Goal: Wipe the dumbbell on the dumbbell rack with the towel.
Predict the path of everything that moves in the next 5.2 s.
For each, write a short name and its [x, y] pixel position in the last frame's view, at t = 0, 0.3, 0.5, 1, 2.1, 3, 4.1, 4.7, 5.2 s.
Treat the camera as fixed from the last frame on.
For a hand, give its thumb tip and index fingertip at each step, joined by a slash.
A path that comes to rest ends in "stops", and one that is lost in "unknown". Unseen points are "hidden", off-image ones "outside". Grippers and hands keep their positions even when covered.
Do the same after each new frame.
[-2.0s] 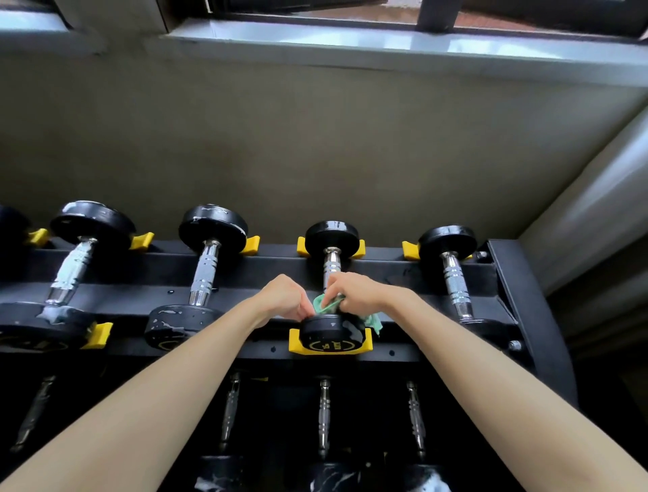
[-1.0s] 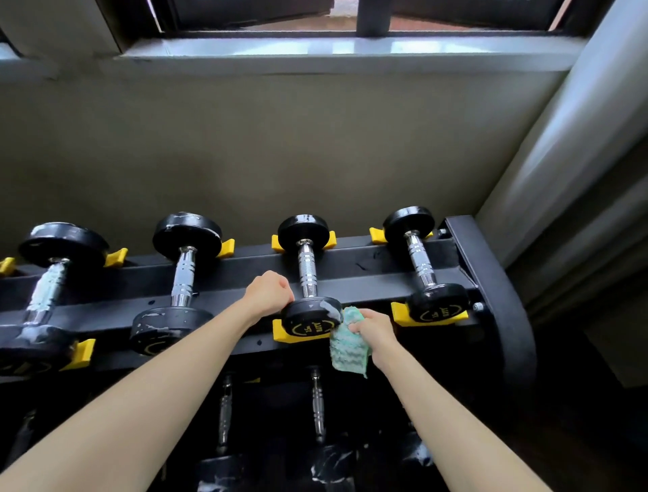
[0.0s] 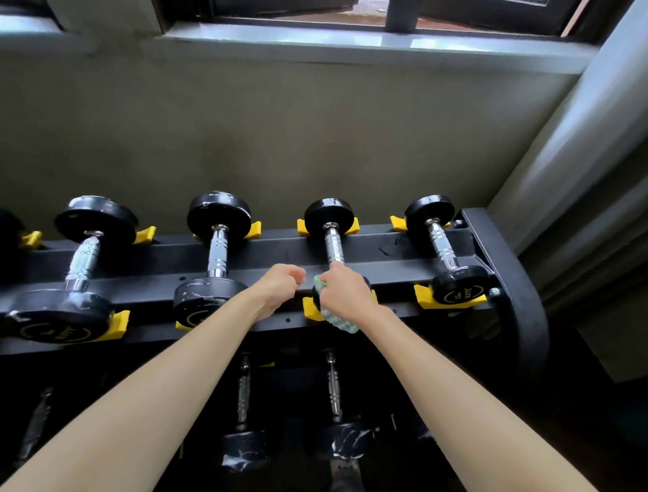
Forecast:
green towel: [335, 312] [346, 313] [311, 325] [357, 248] [385, 219] [393, 303] [303, 313] [388, 296] [340, 281]
left hand: [285, 291]/[304, 277] [261, 286]/[282, 273] [258, 281]/[281, 271] [333, 235]/[339, 247] [386, 196]/[388, 198] [294, 292]/[309, 269] [276, 313]/[299, 301] [282, 296]/[302, 288] [298, 265]/[313, 258]
right hand: [329, 284]/[327, 288] [303, 314]/[303, 308] [314, 305]/[297, 296] [370, 242]/[373, 210] [397, 212]/[375, 204] [404, 297]/[391, 287] [305, 297]/[297, 288] [400, 296]/[401, 290] [353, 268]/[354, 258]

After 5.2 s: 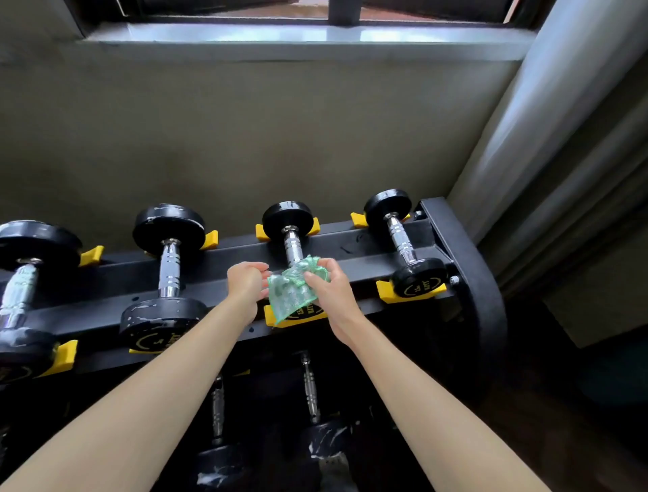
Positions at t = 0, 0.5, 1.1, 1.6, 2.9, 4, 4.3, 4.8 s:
green towel: [294, 288] [376, 266] [465, 259] [385, 225] [299, 261] [231, 289] [223, 317] [203, 291]
left hand: [252, 275]/[268, 266] [303, 252]/[319, 242] [311, 253]/[326, 245] [271, 250]/[286, 241] [252, 279]/[256, 275] [106, 290]/[132, 279] [98, 320]/[132, 312] [102, 321]/[135, 312]
right hand: [306, 274]/[306, 264] [387, 278]/[378, 264] [486, 260]/[487, 248] [399, 219]/[404, 206] [301, 265]/[296, 259] [244, 285]/[240, 260] [230, 317]/[232, 294] [202, 302]/[207, 284]

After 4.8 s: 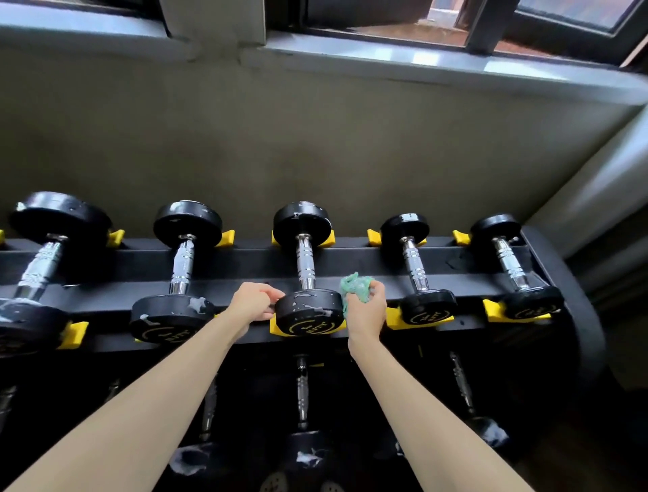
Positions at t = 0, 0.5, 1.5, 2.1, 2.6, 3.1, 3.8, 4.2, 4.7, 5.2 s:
green towel: [354, 288] [320, 274] [307, 291] [346, 270] [363, 290] [349, 328] [329, 319] [314, 307] [284, 352] [319, 286]
left hand: [258, 302]/[282, 297] [253, 319]/[275, 300] [282, 280]/[291, 296] [330, 257]/[338, 255] [309, 248]/[313, 233] [272, 311]/[292, 296] [256, 324]/[286, 299] [251, 324]/[280, 298] [262, 301]/[275, 286] [248, 308]/[262, 297]
right hand: [353, 298]/[359, 282] [314, 281]/[322, 263] [319, 280]/[320, 258] [351, 274]/[339, 257] [366, 290]/[364, 275] [354, 328]/[348, 319] [337, 317]/[336, 304] [304, 335]/[308, 315] [293, 358]/[283, 343] [328, 284]/[324, 255]

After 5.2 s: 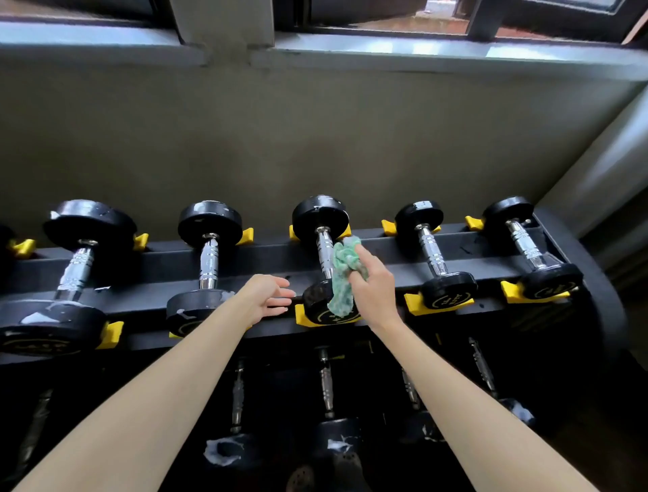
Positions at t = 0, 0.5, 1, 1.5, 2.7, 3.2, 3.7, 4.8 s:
green towel: [345, 274] [284, 321] [355, 267] [353, 224] [334, 241] [337, 264] [341, 273] [369, 213]
left hand: [276, 299]/[288, 288] [258, 288]/[269, 276] [289, 267]/[298, 258] [321, 226]/[322, 219] [303, 240]/[310, 238] [296, 259]/[314, 267] [305, 274]/[319, 279] [361, 173]/[364, 170]
right hand: [354, 271]/[348, 243] [299, 324]/[279, 311] [364, 256]/[351, 243] [362, 225]/[361, 213] [345, 250]/[356, 240] [349, 268]/[347, 265] [354, 272]/[353, 270] [366, 227]/[359, 230]

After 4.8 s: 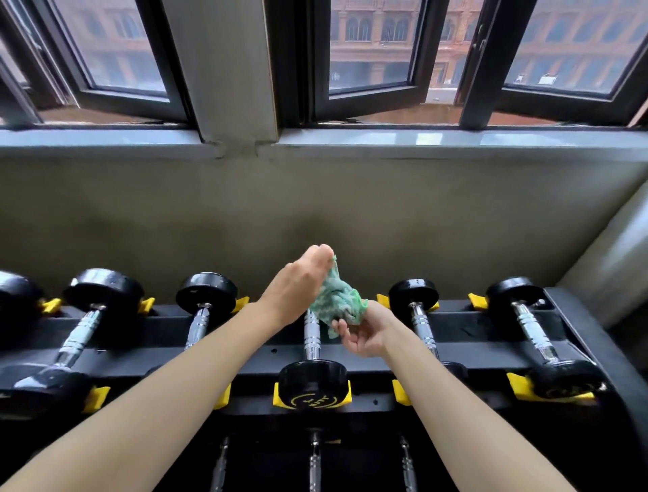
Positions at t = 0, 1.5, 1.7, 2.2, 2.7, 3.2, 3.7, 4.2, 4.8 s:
green towel: [337, 298] [358, 300] [358, 293] [336, 292] [344, 289] [323, 278] [291, 270] [307, 283] [342, 294]
left hand: [326, 262]/[327, 260] [301, 296]/[301, 271] [291, 299]/[292, 275] [288, 302]/[288, 278] [302, 299]/[301, 275] [287, 309]/[276, 273] [274, 311]/[267, 281] [261, 311]/[251, 285] [273, 305]/[266, 282]
right hand: [341, 310]/[330, 314] [361, 299]/[365, 287] [360, 293]/[365, 284] [340, 292]/[334, 287] [347, 285]/[338, 276] [325, 265]/[320, 267] [290, 267]/[286, 263] [329, 327]/[317, 313] [346, 296]/[343, 291]

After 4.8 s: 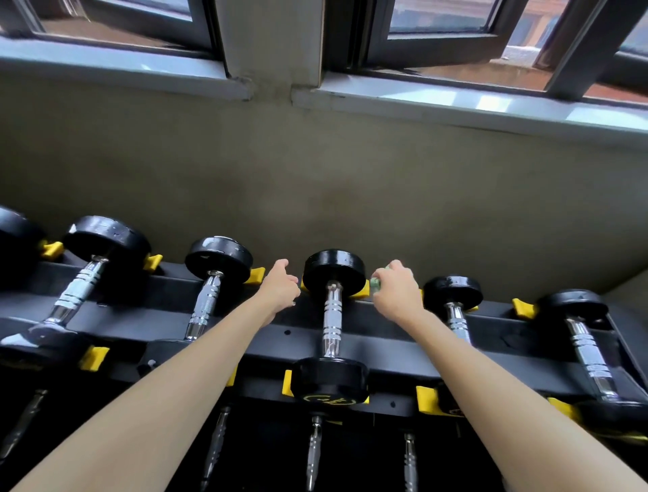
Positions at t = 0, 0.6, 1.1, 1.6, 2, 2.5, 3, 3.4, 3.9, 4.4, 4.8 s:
green towel: [375, 285] [387, 282] [384, 262] [359, 247] [366, 234] [313, 238] [304, 273] [324, 291] [307, 336] [349, 338] [415, 359]
left hand: [294, 288]/[287, 259] [365, 264]/[360, 262] [362, 278]/[379, 280] [337, 239]/[343, 233] [286, 255]/[291, 245] [285, 280]/[282, 277] [273, 288]/[271, 283] [295, 291]/[306, 283] [282, 326]/[309, 323] [297, 336]/[317, 342] [303, 346]/[324, 356]
right hand: [379, 289]/[375, 281] [397, 278]/[382, 253] [395, 248]/[370, 246] [354, 235]/[344, 234] [367, 237]/[366, 230] [319, 244]/[314, 244] [319, 264]/[294, 267] [332, 296]/[320, 295] [323, 337]/[307, 341] [351, 345]/[346, 347] [415, 365]/[410, 355]

